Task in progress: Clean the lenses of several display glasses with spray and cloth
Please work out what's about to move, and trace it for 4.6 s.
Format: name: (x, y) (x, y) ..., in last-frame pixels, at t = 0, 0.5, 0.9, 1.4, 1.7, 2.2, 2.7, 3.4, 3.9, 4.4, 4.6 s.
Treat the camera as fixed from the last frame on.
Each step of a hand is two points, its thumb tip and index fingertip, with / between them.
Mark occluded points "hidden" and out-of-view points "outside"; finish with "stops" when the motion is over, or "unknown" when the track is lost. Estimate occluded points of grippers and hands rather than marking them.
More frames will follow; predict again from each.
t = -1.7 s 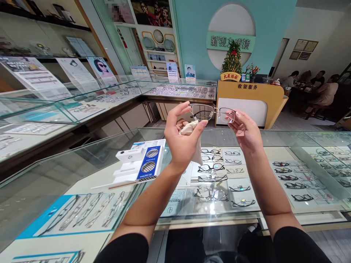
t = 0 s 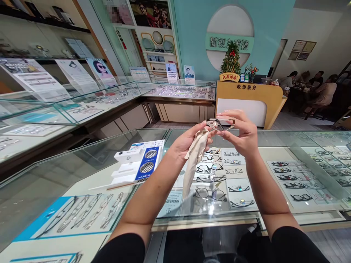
thin metal-frame glasses: (218, 124) (199, 134) (174, 168) (177, 168) (174, 167) (174, 174) (174, 174) (174, 174) (174, 174) (174, 174) (173, 168)
beige cleaning cloth: (194, 155) (153, 157) (121, 190) (102, 220) (83, 228) (98, 225) (100, 223) (106, 223) (101, 219) (92, 223) (88, 224)
white display case drawer: (211, 222) (211, 222) (211, 222) (211, 222) (211, 222) (211, 222) (210, 219) (207, 238) outside stops
left hand: (208, 120)/(208, 132) (169, 123)/(167, 124) (145, 136)/(144, 139) (115, 185)/(124, 166) (77, 202)/(77, 190) (87, 208)/(84, 197) (90, 206)/(88, 197) (109, 200)/(105, 192) (90, 203)/(85, 191) unknown
right hand: (215, 130)/(215, 120) (198, 147)/(206, 148) (174, 166)/(176, 166) (174, 165)/(177, 163) (168, 165)/(173, 168) outside/(196, 262) (228, 208)/(229, 214) (233, 246)/(237, 249) outside (175, 222)/(178, 223) (176, 170)/(175, 171)

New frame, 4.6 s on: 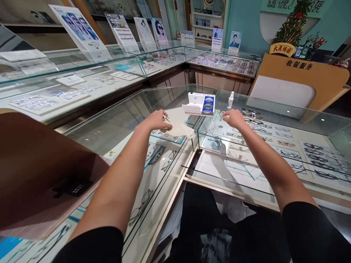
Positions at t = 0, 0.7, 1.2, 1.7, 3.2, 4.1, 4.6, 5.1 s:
thin metal-frame glasses: (223, 115) (227, 147) (230, 149) (220, 126) stops
beige cleaning cloth: (174, 129) (183, 131) stops
round thin-rimmed glasses: hidden hidden hidden hidden (244, 133) (247, 136) (238, 159) (234, 147)
left hand: (170, 127)/(167, 117) (179, 119)/(175, 116) (184, 120)/(172, 116) stops
right hand: (225, 117)/(222, 119) (222, 146)/(223, 150) (227, 151)/(226, 148) (220, 129)/(220, 128) (249, 135)/(249, 135) (253, 140)/(252, 142) (243, 163)/(242, 163) (236, 150)/(239, 149)

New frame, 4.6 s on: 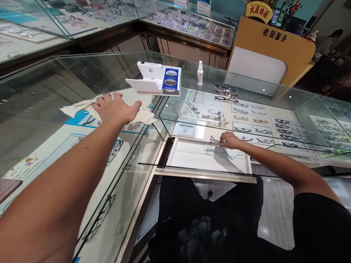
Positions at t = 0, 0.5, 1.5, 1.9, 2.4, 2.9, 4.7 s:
round thin-rimmed glasses: (216, 142) (212, 129) (213, 135) stops
two pairs of dark-framed glasses: (225, 98) (225, 98) (225, 98) (225, 98) (224, 98) (229, 97) (211, 110)
right hand: (221, 144)/(220, 144) (214, 132)/(217, 130) (216, 137)/(216, 137) (207, 146)/(207, 148) (228, 101)/(227, 99) (223, 97)/(226, 98) (212, 115)/(213, 114)

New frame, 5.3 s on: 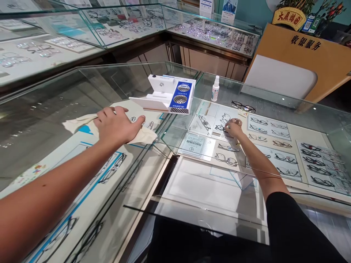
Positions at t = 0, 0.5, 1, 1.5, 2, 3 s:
black-framed glasses: (243, 107) (243, 107) (243, 107) (243, 107) (240, 106) (224, 163)
right hand: (226, 127)/(225, 128) (220, 126)/(223, 123) (222, 125)/(223, 123) (200, 188)/(206, 181) (239, 112)/(239, 113) (224, 177)/(228, 169)

